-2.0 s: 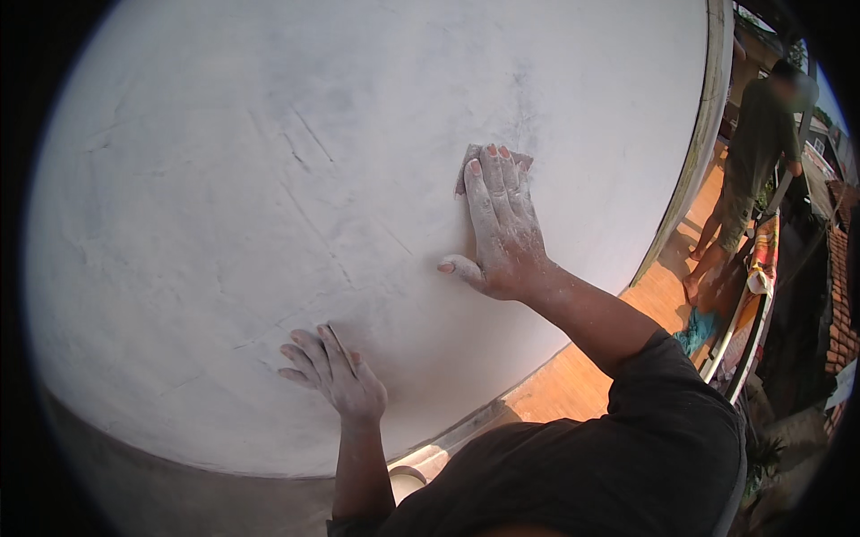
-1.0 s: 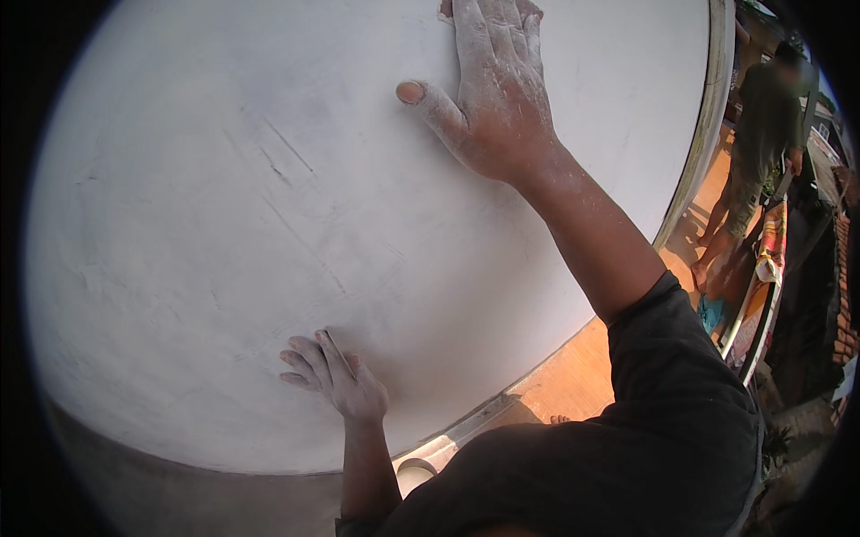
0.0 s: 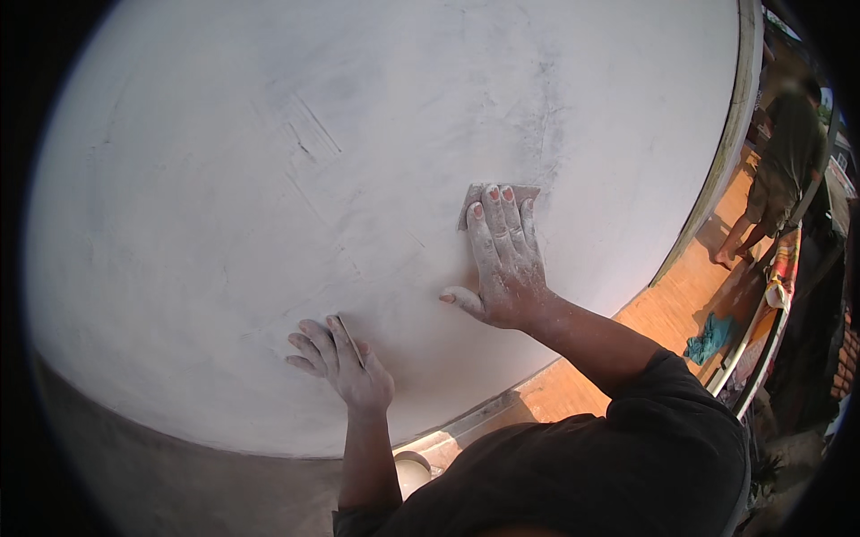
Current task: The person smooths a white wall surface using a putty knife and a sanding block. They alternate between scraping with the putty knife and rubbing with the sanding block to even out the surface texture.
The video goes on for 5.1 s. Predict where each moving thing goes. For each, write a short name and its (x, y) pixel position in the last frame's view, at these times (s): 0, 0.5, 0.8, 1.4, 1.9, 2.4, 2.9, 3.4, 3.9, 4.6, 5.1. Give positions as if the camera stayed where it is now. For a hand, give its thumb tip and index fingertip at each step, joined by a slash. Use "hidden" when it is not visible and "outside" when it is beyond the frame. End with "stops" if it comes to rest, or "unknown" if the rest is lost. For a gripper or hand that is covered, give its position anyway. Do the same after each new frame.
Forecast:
folded reddish-brown sandpaper: (497, 205) (483, 247) (462, 163) (522, 267) (527, 195) (530, 239) (541, 281) (538, 265) (509, 218) (546, 264) (540, 212)
plaster-stained putty knife: (351, 342) (360, 338) (355, 343) (339, 353) (329, 356) (328, 364) (328, 357) (332, 358) (332, 358) (332, 356) (338, 354)
left hand: (355, 344)/(326, 314) (362, 343)/(333, 313) (362, 345)/(333, 314) (352, 351)/(307, 322) (342, 352)/(294, 328) (336, 353)/(285, 334) (335, 348)/(285, 330) (340, 349)/(293, 330) (340, 347)/(294, 328) (344, 346)/(298, 327) (351, 347)/(304, 324)
right hand: (434, 283)/(469, 188) (425, 308)/(443, 212) (401, 268)/(431, 168) (469, 324)/(502, 261) (471, 289)/(513, 219) (481, 313)/(515, 253) (491, 322)/(512, 269) (491, 319)/(514, 263) (471, 309)/(496, 236) (497, 311)/(524, 252) (498, 301)/(531, 228)

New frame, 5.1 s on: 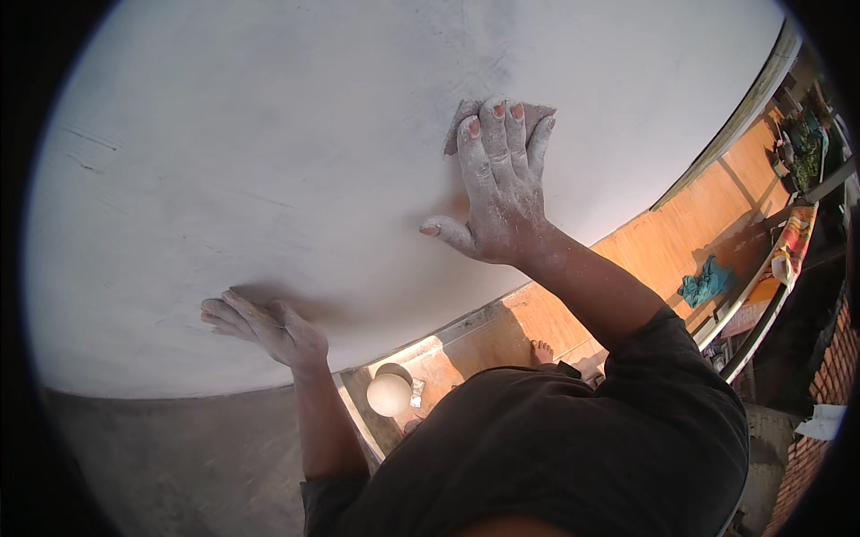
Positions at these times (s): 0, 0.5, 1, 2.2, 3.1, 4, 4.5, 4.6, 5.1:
folded reddish-brown sandpaper: (497, 126) (482, 73) (507, 168) (498, 196) (512, 206) (486, 161) (448, 117) (489, 189) (499, 206)
right hand: (440, 240)/(481, 149) (414, 200)/(454, 108) (443, 226)/(482, 156) (443, 260)/(472, 197) (448, 248)/(471, 184) (422, 244)/(461, 165) (396, 242)/(430, 143) (429, 254)/(456, 188) (434, 253)/(457, 182)

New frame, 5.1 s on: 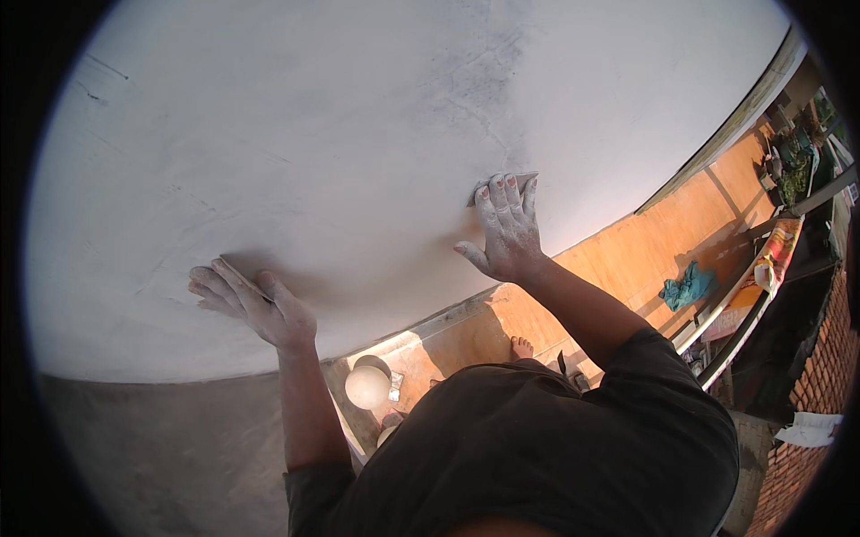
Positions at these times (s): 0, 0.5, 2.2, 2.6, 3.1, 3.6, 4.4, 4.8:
folded reddish-brown sandpaper: (501, 188) (504, 197) (428, 331) (437, 339) (474, 318) (469, 290) (410, 280) (360, 292)
plaster-stained putty knife: (250, 283) (305, 334) (409, 352) (416, 354) (444, 331) (430, 319) (403, 316) (413, 324)
left hand: (259, 275)/(210, 256) (313, 320)/(272, 292) (423, 342)/(421, 342) (431, 348)/(428, 347) (465, 326)/(459, 322) (450, 299)/(447, 299) (399, 304)/(386, 291) (327, 354)/(341, 305)
right hand: (431, 233)/(461, 160) (482, 230)/(481, 200) (463, 213)/(449, 141) (494, 227)/(473, 185) (498, 320)/(480, 282) (483, 340)/(459, 318) (452, 348)/(447, 332) (456, 351)/(450, 342)

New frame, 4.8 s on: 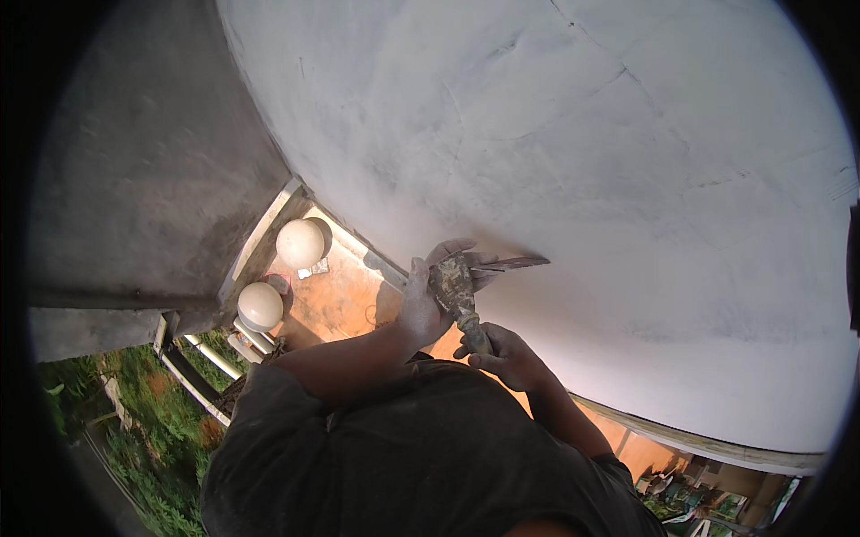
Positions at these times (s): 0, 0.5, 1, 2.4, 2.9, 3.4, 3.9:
folded reddish-brown sandpaper: (509, 263) (473, 290) (635, 291) (627, 322) (629, 286) (655, 213) (678, 204)
plaster-stained putty knife: (462, 303) (558, 308) (666, 362) (686, 352) (674, 324) (706, 323) (699, 321)
left hand: (421, 254)/(471, 239) (453, 288)/(454, 276) (620, 277)/(633, 279) (642, 337)/(645, 290) (650, 312)/(633, 260) (671, 273)/(643, 202) (696, 266)/(669, 188)
right hand: (467, 359)/(463, 344) (533, 365)/(540, 343) (629, 388)/(637, 374) (645, 386)/(648, 359) (639, 368)/(657, 344) (660, 360)/(677, 344) (655, 360)/(672, 346)

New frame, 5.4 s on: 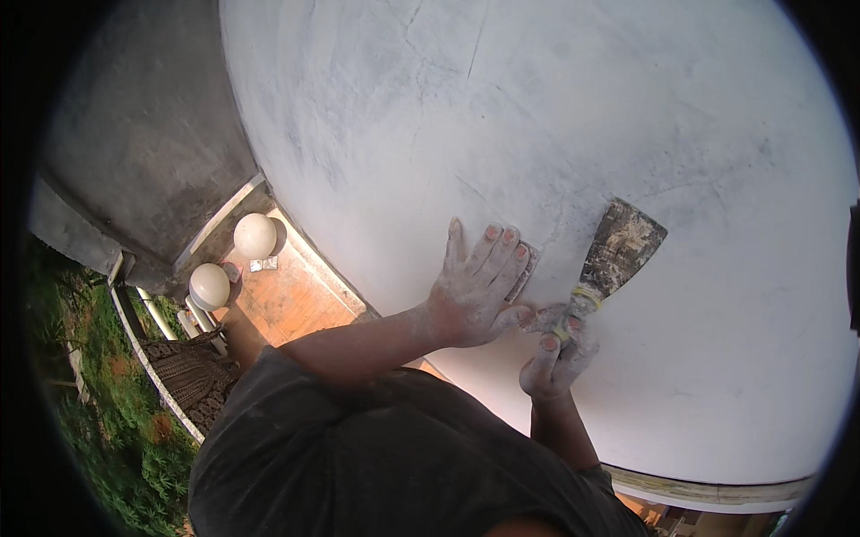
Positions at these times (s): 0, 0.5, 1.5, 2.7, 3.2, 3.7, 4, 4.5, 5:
folded reddish-brown sandpaper: (513, 266) (509, 169) (430, 17) (457, 47) (448, 40) (523, 191) (467, 15) (428, 157) (450, 161)
left hand: (534, 301)/(519, 222) (537, 212)/(495, 131) (511, 95)/(435, 14) (526, 107)/(445, 18) (511, 91)/(431, 10) (554, 240)/(526, 144) (522, 70)/outside (414, 199)/(419, 158) (474, 223)/(464, 174)

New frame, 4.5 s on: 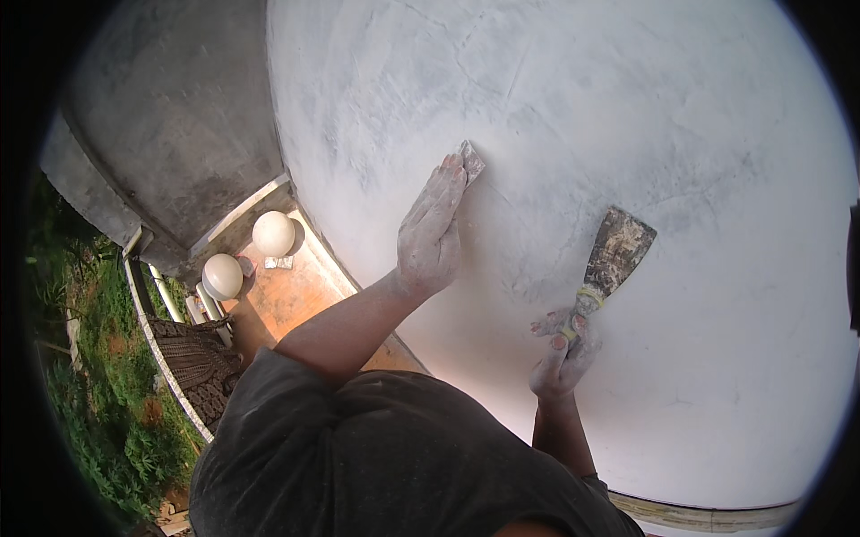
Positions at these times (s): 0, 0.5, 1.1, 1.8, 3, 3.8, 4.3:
folded reddish-brown sandpaper: (465, 166) (482, 173) hidden hidden (416, 109) (441, 150) (415, 111)
plaster-stained putty knife: (603, 278) (599, 284) (606, 292) (586, 278) (580, 276) (581, 278) (540, 275)
left hand: (448, 204)/(457, 166) (500, 232)/(495, 186) (521, 282)/(497, 202) (500, 155)/(431, 98) (462, 133)/(401, 104) (497, 193)/(433, 149) (470, 157)/(416, 120)
right hand: (557, 338)/(578, 314) (551, 343)/(569, 320) (554, 344)/(571, 323) (544, 342)/(562, 314) (548, 342)/(562, 314) (547, 343)/(560, 317) (529, 335)/(533, 319)

